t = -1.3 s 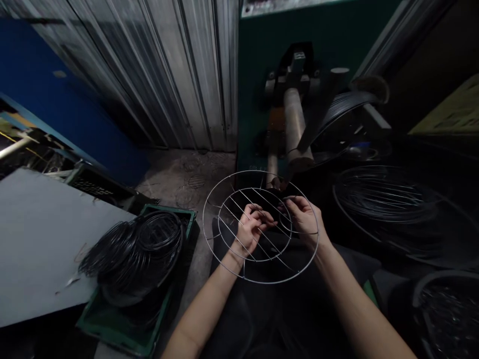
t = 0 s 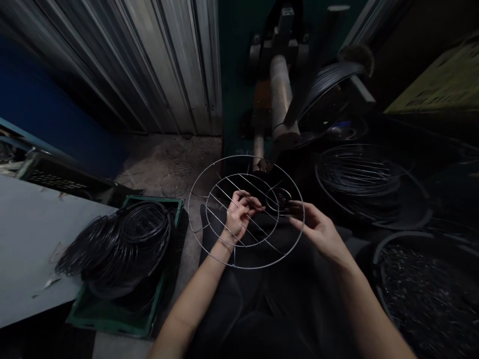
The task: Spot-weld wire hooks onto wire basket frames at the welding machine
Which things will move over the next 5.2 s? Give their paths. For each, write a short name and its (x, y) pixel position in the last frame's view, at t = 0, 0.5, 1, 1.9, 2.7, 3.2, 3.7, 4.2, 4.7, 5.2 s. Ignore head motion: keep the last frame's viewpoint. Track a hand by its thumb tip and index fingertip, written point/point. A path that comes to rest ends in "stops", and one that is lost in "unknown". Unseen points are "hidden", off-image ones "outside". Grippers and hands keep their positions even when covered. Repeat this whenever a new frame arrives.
round wire rack with parallel bars: (245, 211) (247, 211) (246, 212) (246, 263) (254, 298) (233, 265) (232, 259) (238, 262) (231, 264) (231, 269)
left hand: (251, 211)/(247, 196) (254, 211)/(249, 198) (250, 214)/(248, 200) (252, 267)/(255, 255) (258, 304)/(263, 291) (239, 272)/(242, 257) (237, 267)/(237, 250) (239, 270)/(238, 253) (236, 271)/(234, 254) (239, 272)/(234, 255)
right hand: (290, 214)/(289, 201) (293, 214)/(287, 215) (285, 225)/(281, 221) (278, 235)/(275, 231) (285, 263)/(283, 262) (283, 260)/(280, 250) (272, 294)/(273, 285) (278, 290)/(282, 290) (270, 282)/(273, 280) (271, 280)/(271, 278)

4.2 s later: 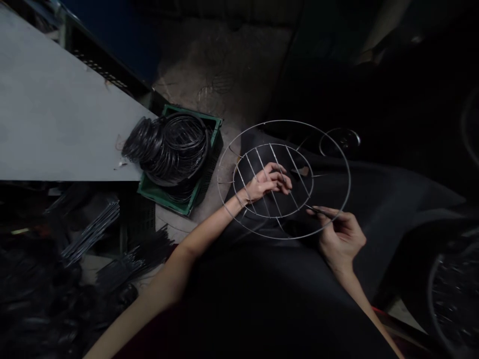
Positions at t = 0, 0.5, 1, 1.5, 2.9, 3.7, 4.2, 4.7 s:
round wire rack with parallel bars: (279, 181) (270, 181) (269, 185) (273, 186) (282, 181) (260, 171) (201, 150) hidden
left hand: (281, 186)/(281, 172) (276, 186)/(276, 173) (279, 188)/(276, 173) (286, 187)/(281, 173) (282, 185)/(282, 169) (261, 172)/(267, 154) (211, 145)/(197, 136) outside
right hand: (318, 213)/(321, 215) (311, 205)/(313, 205) (313, 204)/(311, 203) (315, 204)/(313, 203) (316, 199)/(317, 197) (311, 200)/(317, 187) (383, 200)/(387, 190) (377, 189)/(380, 189)

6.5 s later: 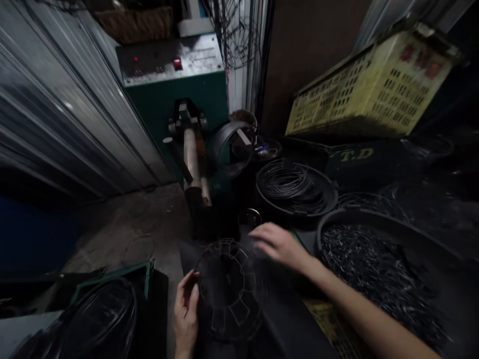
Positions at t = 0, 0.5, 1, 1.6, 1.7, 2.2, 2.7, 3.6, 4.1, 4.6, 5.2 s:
dark wire basket frame with radial loops: (229, 286) (229, 285) (229, 285) (229, 285) (229, 285) (229, 285) (229, 285) (229, 285) (241, 306) (245, 311) (239, 320)
large plain wire ring: hidden hidden hidden hidden (232, 149) (252, 258) (233, 302) (241, 293) (239, 311) (244, 314) (236, 319)
right hand: (255, 242)/(249, 235) (265, 197)/(263, 198) (243, 131)/(247, 128) (237, 133)/(238, 133) (247, 139)/(242, 140) (274, 205)/(268, 204) (252, 255)/(247, 248) (255, 258)/(252, 250) (257, 282)/(260, 265) (262, 273)/(265, 265) (261, 275)/(265, 276)

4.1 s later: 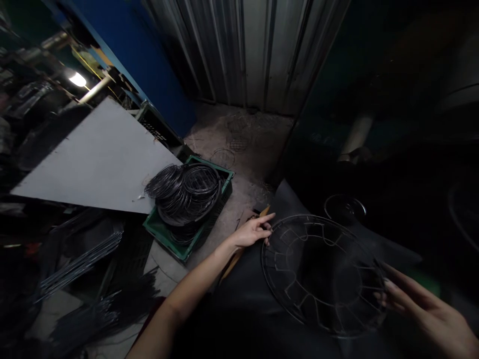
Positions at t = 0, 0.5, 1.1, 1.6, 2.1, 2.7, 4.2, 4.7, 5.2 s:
dark wire basket frame with radial loops: (323, 272) (331, 282) (333, 287) (323, 269) (315, 253) (319, 255) (319, 265) (314, 265) (311, 265)
large plain wire ring: (323, 275) (331, 284) (335, 286) (325, 269) (317, 253) (321, 256) (330, 268) (320, 269) (312, 266)
left hand: (273, 234)/(276, 215) (274, 240)/(280, 225) (290, 238)/(292, 233) (290, 220)/(288, 222) (273, 218)/(273, 212) (281, 225)/(278, 209) (268, 232)/(270, 219) (263, 229)/(267, 217) (267, 228)/(276, 216)
right hand: (379, 283)/(384, 270) (397, 286)/(389, 275) (418, 296)/(400, 292) (413, 275)/(384, 261) (363, 314)/(380, 285) (385, 308)/(387, 287) (396, 316)/(411, 306) (384, 310)/(395, 300) (372, 301)/(376, 282)

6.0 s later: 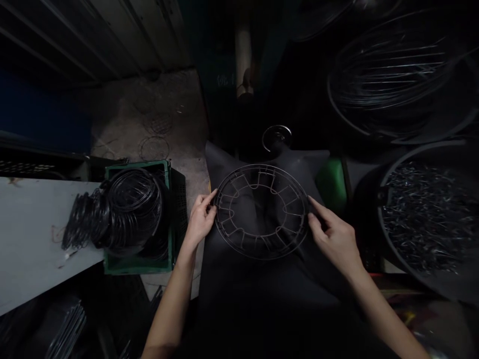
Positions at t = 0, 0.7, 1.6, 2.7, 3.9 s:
left hand: (215, 206)/(217, 189) (222, 209)/(219, 191) (221, 213)/(220, 193) (220, 206)/(223, 188) (216, 195)/(219, 185)

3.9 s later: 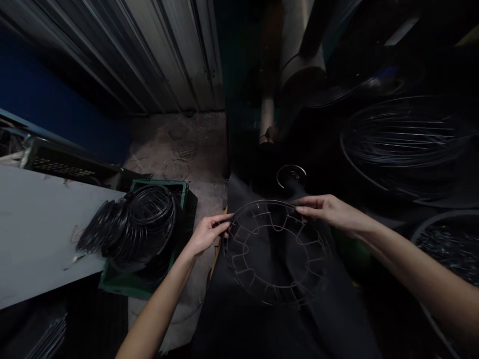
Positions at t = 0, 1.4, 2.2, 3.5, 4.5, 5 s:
dark wire basket frame with radial loops: (275, 251) (272, 249) (280, 232) (274, 233) (275, 237) (276, 237)
large plain wire ring: (276, 251) (272, 249) (280, 232) (274, 232) (275, 235) (277, 239)
left hand: (230, 225)/(233, 215) (239, 209)/(242, 209) (239, 200)/(241, 195) (243, 188)/(249, 198) (227, 210)/(237, 208) (231, 211)/(237, 210)
right hand: (294, 209)/(287, 207) (320, 240)/(307, 231) (314, 199)/(304, 192) (302, 193)/(290, 185) (323, 226)/(322, 234) (329, 232)/(324, 226)

